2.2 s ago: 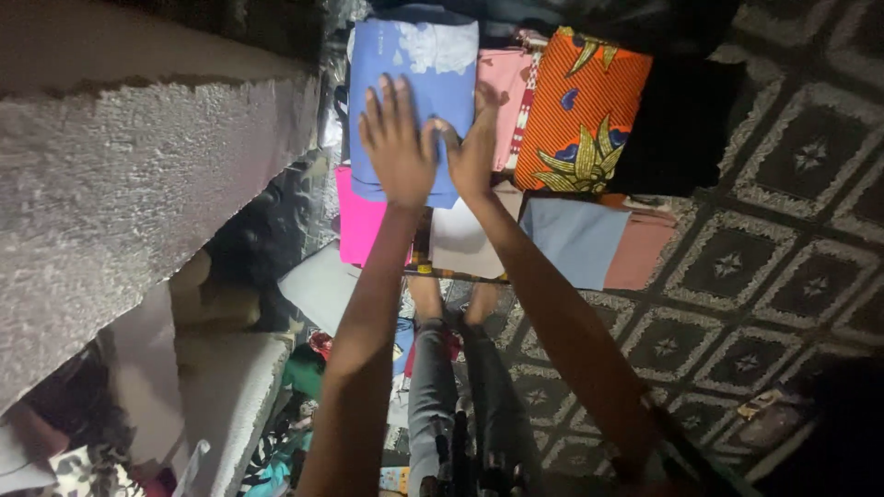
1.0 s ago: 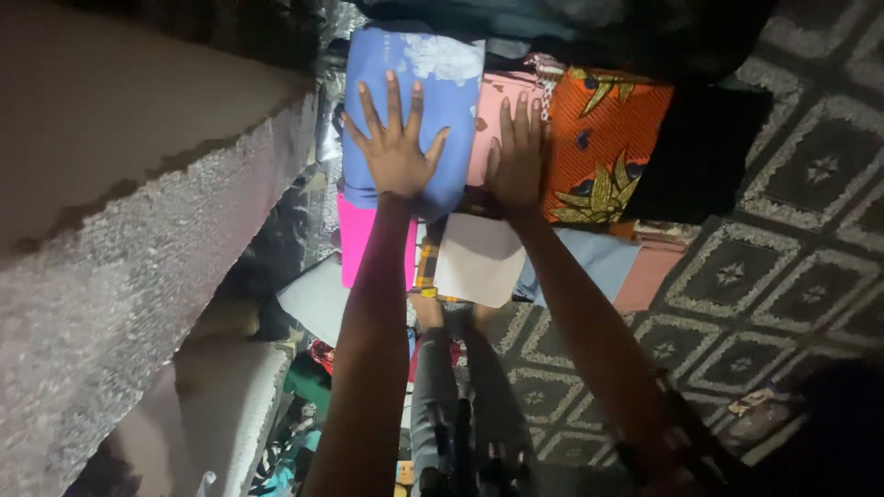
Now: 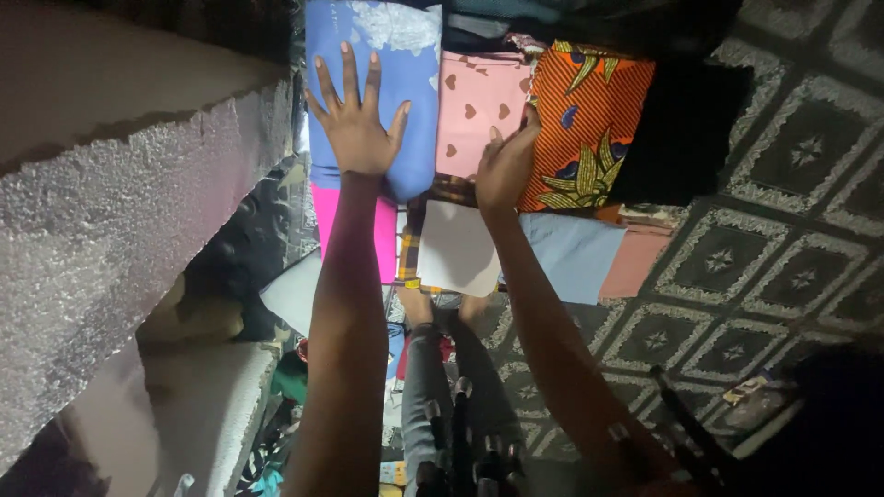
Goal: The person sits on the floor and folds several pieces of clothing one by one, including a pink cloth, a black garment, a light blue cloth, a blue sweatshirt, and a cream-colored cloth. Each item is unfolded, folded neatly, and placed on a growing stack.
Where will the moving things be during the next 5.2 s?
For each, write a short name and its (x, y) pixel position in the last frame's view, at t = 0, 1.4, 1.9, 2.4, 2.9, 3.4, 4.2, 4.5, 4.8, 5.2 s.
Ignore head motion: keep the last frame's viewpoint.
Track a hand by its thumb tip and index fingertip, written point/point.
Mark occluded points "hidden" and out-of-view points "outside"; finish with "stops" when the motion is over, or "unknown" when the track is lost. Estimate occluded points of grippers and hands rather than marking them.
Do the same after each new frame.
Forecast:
cream-colored cloth: hidden (370, 351) (370, 351) (370, 351) (370, 351) (370, 351) (360, 371) (348, 385) outside outside
left hand: (405, 102)/(373, 55) (415, 99)/(368, 50) (473, 123)/(462, 82) (499, 113)/(494, 70) (493, 251)/(473, 220) (482, 263)/(461, 234) (351, 375)/(341, 363) (358, 436)/(349, 424) outside outside
right hand: (497, 134)/(530, 109) (550, 117)/(583, 76) (547, 121)/(577, 82) (542, 123)/(575, 81) (544, 235)/(572, 206) (524, 248)/(545, 219) (523, 249)/(538, 223) (502, 295)/(529, 269) (488, 481)/(454, 449) outside

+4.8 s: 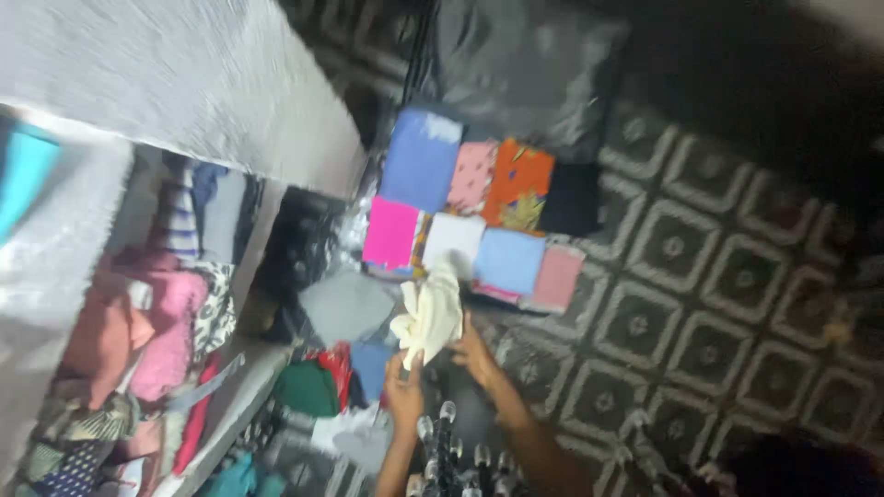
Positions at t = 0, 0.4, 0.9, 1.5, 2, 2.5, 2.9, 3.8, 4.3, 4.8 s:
cream-colored cloth: (430, 315) (485, 363) (557, 429) (551, 465) (572, 456) outside outside outside (394, 476) (474, 453)
left hand: (418, 358)/(414, 355) (441, 414)/(422, 387) (559, 470)/(526, 404) (533, 489)/(531, 444) (461, 433)/(460, 408) outside/(513, 472) outside outside outside (338, 465)/(373, 427)
right hand: (465, 320)/(453, 323) (531, 375)/(529, 342) outside/(540, 492) (651, 432)/(627, 422) outside/(805, 433) outside/(859, 397) outside/(775, 344) (568, 419)/(564, 412) (523, 463)/(507, 430) (596, 417)/(568, 383)

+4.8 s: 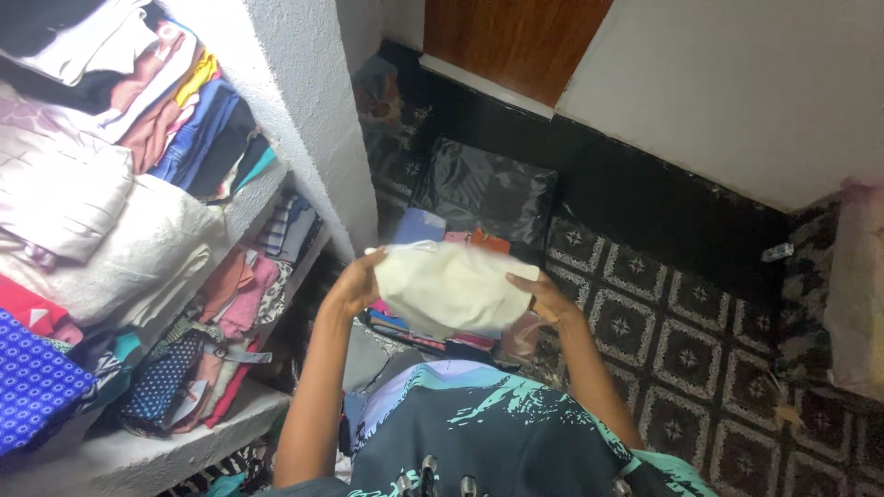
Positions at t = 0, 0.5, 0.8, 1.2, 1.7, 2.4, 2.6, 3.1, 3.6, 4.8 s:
cream-colored cloth: (449, 287) (454, 270) (466, 268) (466, 253) (473, 257) (469, 247) (469, 248) (459, 264) (469, 257) (467, 241)
left hand: (384, 252)/(401, 250) (379, 247)/(382, 248) (389, 240)/(387, 238) (387, 236)/(387, 226) (400, 247)/(405, 245) (410, 258)/(412, 248) (416, 258)/(414, 250) (418, 247)/(418, 241) (411, 252)/(412, 257) (410, 246)/(409, 239)
right hand: (515, 272)/(505, 266) (536, 237)/(529, 240) (533, 238)/(535, 232) (543, 232)/(545, 209) (526, 243)/(523, 233) (544, 220)/(543, 207) (542, 216)/(546, 200) (532, 228)/(535, 224) (545, 215)/(548, 204) (534, 234)/(531, 225)

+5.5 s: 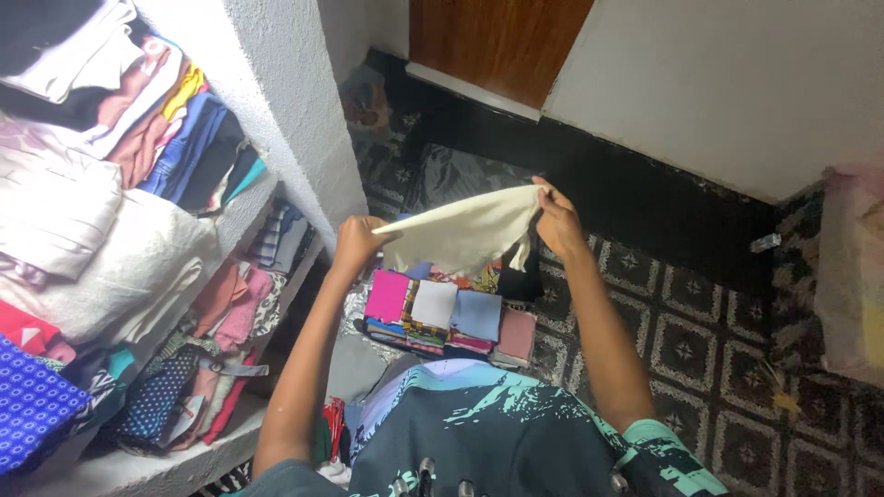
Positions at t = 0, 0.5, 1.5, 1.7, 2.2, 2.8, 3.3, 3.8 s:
cream-colored cloth: (460, 232) (460, 231) (463, 236) (467, 228) (472, 239) (465, 232) (471, 234) (453, 254)
left hand: (398, 234)/(392, 231) (395, 227)/(386, 226) (393, 235)/(382, 226) (385, 218)/(391, 214) (435, 230)/(441, 244) (458, 239)/(471, 236) (468, 257)/(465, 227) (447, 242)/(453, 228)
right hand: (540, 195)/(533, 180) (531, 197)/(531, 186) (543, 221)/(541, 210) (550, 204)/(551, 190) (505, 220)/(512, 217) (466, 243)/(477, 223) (468, 244)/(463, 236) (473, 258)/(483, 230)

